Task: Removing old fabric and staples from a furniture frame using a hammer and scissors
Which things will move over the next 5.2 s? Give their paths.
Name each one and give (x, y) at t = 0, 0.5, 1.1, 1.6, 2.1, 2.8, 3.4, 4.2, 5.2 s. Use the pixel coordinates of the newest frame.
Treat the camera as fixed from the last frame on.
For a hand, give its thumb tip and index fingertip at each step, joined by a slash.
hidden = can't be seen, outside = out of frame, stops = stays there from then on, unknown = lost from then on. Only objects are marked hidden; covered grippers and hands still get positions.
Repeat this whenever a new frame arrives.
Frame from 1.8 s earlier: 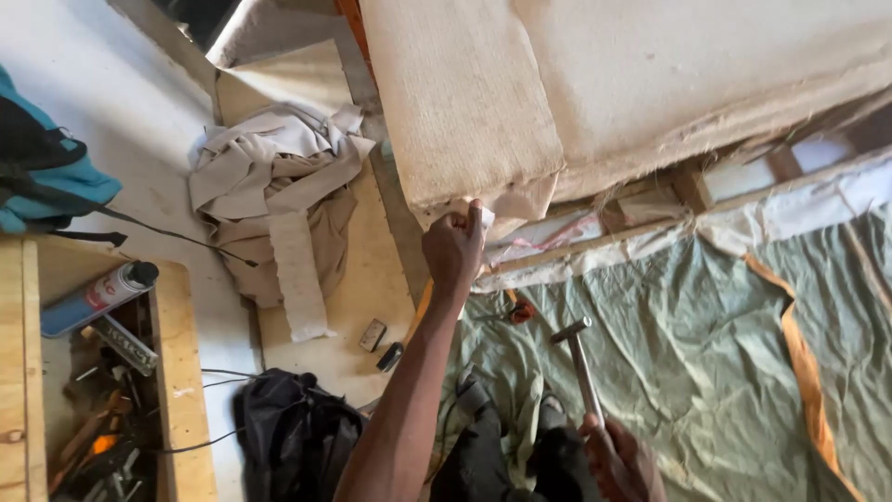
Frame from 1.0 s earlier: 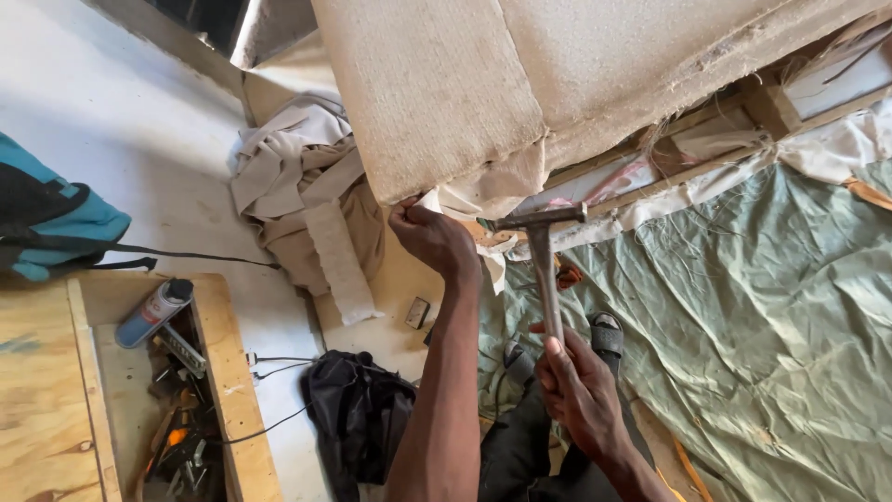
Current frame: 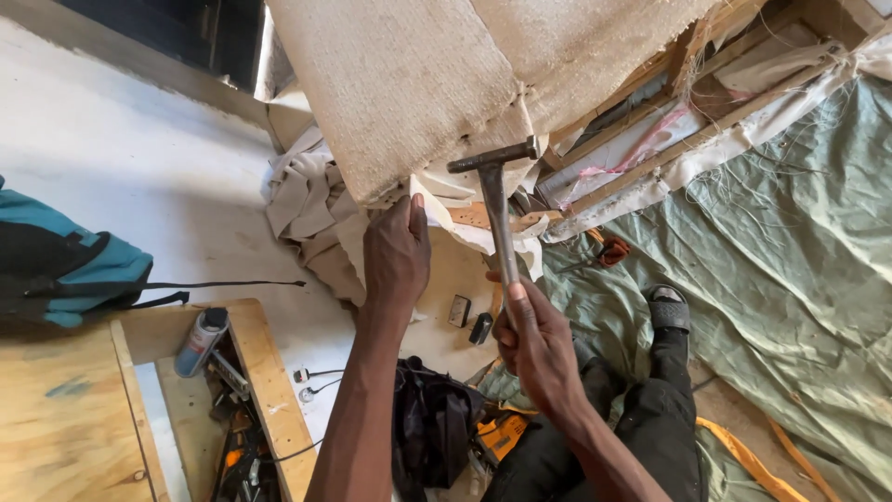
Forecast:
metal hammer: (500, 223) (676, 261) (436, 269) (449, 247) (443, 236) (525, 241) (392, 20) (428, 43) (420, 24)
loose beige upholstery fabric flap: (446, 216) (445, 227) (445, 231) (452, 214) (453, 216) (432, 192) (439, 214) (427, 243) (408, 200)
left hand: (419, 199)/(416, 233) (419, 208)/(416, 241) (417, 205)/(412, 231) (411, 211)/(415, 235) (418, 213)/(409, 244) (397, 196)/(424, 204) (422, 161)/(430, 205) (399, 204)/(412, 247) (451, 228)/(441, 237)
right hand: (516, 291)/(484, 281) (568, 317)/(545, 322) (461, 307)/(460, 331) (456, 302)/(453, 321) (454, 294)/(456, 311) (513, 298)/(516, 332) (417, 31)/(439, 24) (429, 61)/(449, 46) (395, 206)/(418, 185)

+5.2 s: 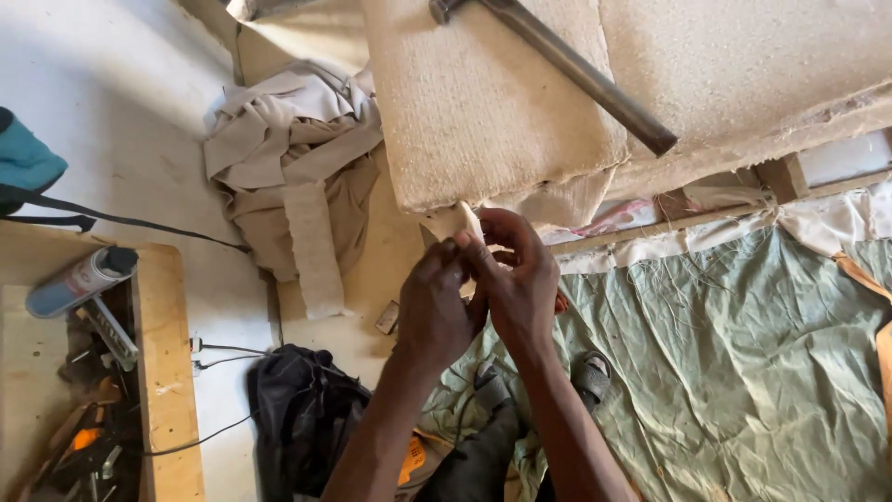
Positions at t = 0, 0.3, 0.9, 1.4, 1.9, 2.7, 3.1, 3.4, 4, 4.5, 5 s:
loose beige upholstery fabric flap: (463, 227) (470, 244) (478, 238) (479, 226) (483, 224) (478, 233) (473, 225) (471, 223) (475, 224) (475, 226) (472, 219)
left hand: (495, 273)/(479, 278) (445, 238)/(448, 221) (466, 212)/(464, 205) (467, 210)/(463, 208) (462, 215)/(461, 214) (467, 221)/(461, 211) (469, 216)/(464, 209) (460, 215)/(459, 211) (479, 216)/(467, 210) (469, 214)/(462, 206) (466, 207)/(462, 205)
right hand: (457, 234)/(480, 216) (471, 227)/(481, 203) (482, 218)/(475, 199) (493, 225)/(478, 205) (494, 236)/(482, 212) (487, 228)/(482, 207) (480, 231)/(474, 208) (481, 237)/(472, 211) (483, 228)/(470, 201) (483, 225)/(474, 202) (476, 205)/(473, 203)

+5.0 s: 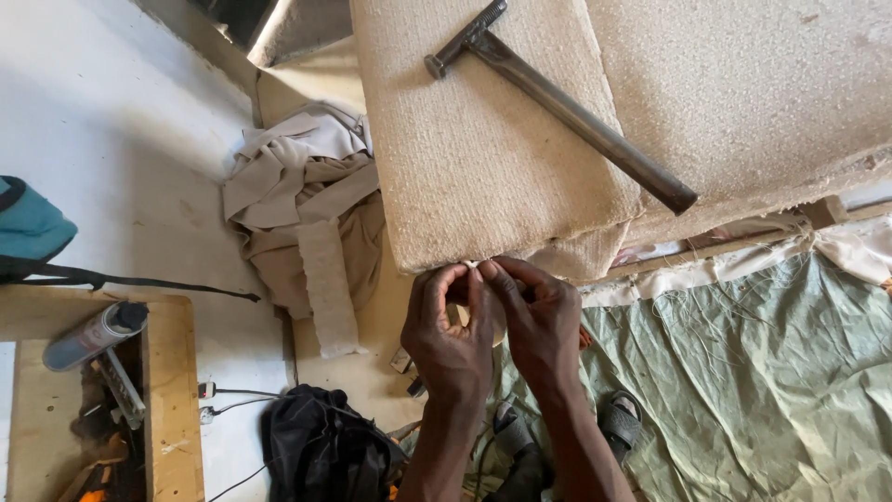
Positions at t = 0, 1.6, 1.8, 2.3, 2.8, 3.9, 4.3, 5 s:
loose beige upholstery fabric flap: (475, 279) (458, 303) (455, 301) (451, 313) (458, 295) (436, 314) (427, 328) (406, 348)
left hand: (468, 267)/(464, 265) outside outside (450, 187)/(431, 177) (470, 182)/(455, 174) (464, 199)/(454, 194) (456, 186)/(464, 165) (457, 189)/(462, 188)
right hand: (480, 263)/(476, 259) (461, 283)/(495, 327) (447, 286)/(475, 337) (457, 307)/(473, 343) (456, 305)/(473, 265) (506, 315)/(459, 335) (484, 341)/(441, 360) (410, 389)/(376, 398)

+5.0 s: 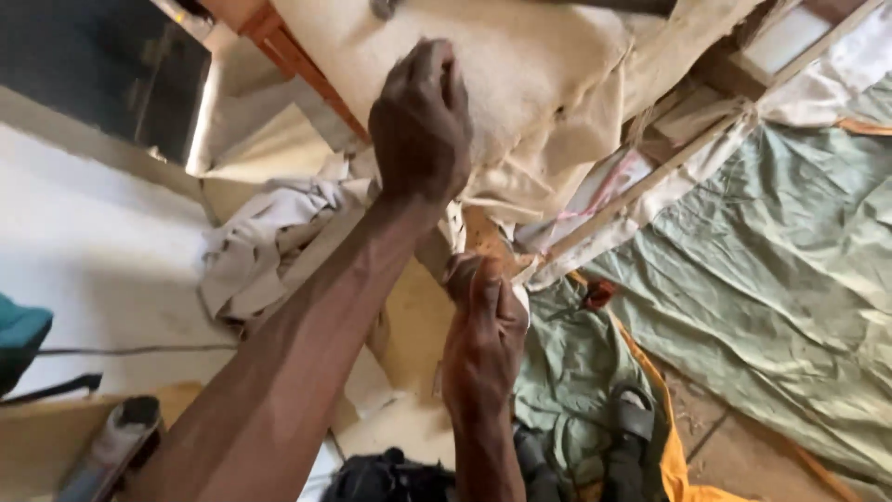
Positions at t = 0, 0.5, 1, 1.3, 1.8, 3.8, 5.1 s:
metal hammer: (557, 3) (557, 3) (557, 3) (557, 3) outside (578, 265) outside
loose beige upholstery fabric flap: (467, 244) (465, 257) (464, 233) (478, 201) (466, 238) (478, 248) (469, 238)
left hand: (453, 61)/(457, 60) (434, 59)/(447, 61) (393, 227)/(392, 221) (470, 191)/(457, 201) (436, 254)/(432, 220) (373, 220)/(398, 241) (382, 236)/(405, 262)
right hand: (493, 265)/(460, 298) (443, 279)/(426, 312) (442, 312)/(446, 300) (504, 199)/(516, 187) outside (575, 309)/(561, 361) outside

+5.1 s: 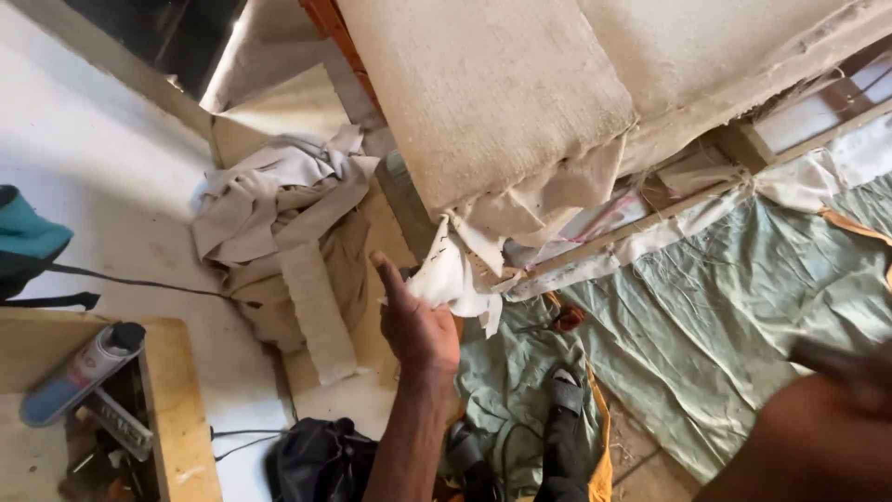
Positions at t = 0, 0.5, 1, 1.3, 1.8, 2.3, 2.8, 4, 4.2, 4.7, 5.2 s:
metal hammer: (857, 370) (823, 325) (533, 302) (549, 318) (529, 314) (673, 444) (582, 439) (615, 447) (630, 411) (692, 272) (666, 317)
loose beige upholstery fabric flap: (449, 272) (437, 276) (429, 305) (415, 286) (405, 274) (400, 268) (399, 264) (386, 257) (382, 261) (492, 236) (496, 235)
left hand: (373, 261)/(388, 275) (365, 282)/(396, 277) (374, 327)/(344, 293) (339, 277)/(367, 287) (393, 269)/(365, 286) (390, 261)/(403, 305) (388, 267)/(397, 251) (343, 233)/(284, 235) (452, 288)/(448, 296) (483, 228)/(462, 218) (446, 238)/(452, 201)
right hand: (837, 371)/(832, 366) (698, 328)/(669, 356) (501, 342)/(511, 377) (540, 377)/(531, 416) (503, 332)/(505, 367) (506, 361)/(533, 390) (470, 360)/(476, 378) outside (637, 473)/(660, 500) (692, 344)/(743, 396) (684, 388)/(738, 435)

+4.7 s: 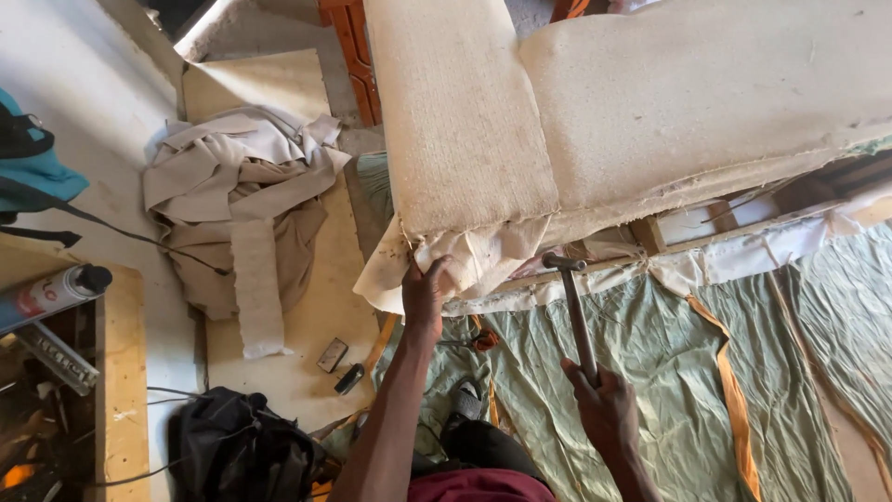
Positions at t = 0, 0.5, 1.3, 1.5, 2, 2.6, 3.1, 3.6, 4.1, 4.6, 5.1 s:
metal hammer: (577, 318) (555, 346) (581, 122) (585, 136) stops
loose beige upholstery fabric flap: (453, 262) (455, 262) (469, 259) (472, 259) (472, 256) (465, 258) (485, 251) (481, 257) (488, 252) (506, 244) (509, 244)
left hand: (450, 256)/(434, 244) (420, 256)/(430, 230) (458, 244)/(447, 256) (456, 256)/(441, 275) (463, 267)/(446, 291) (475, 184)/(456, 188) (473, 189)/(462, 184) (474, 192)/(460, 188) (477, 188)/(461, 188) (476, 182)/(461, 187) (478, 208)/(472, 219)
right hand: (564, 363)/(585, 401) (553, 393)/(578, 427) (617, 179)/(608, 187) (520, 252)/(523, 255) (517, 243)/(501, 249) (522, 246)/(504, 252) (545, 223)/(530, 213) (526, 237)/(518, 231) (528, 223)/(516, 231) (557, 221)/(549, 220) (538, 240)/(527, 271)

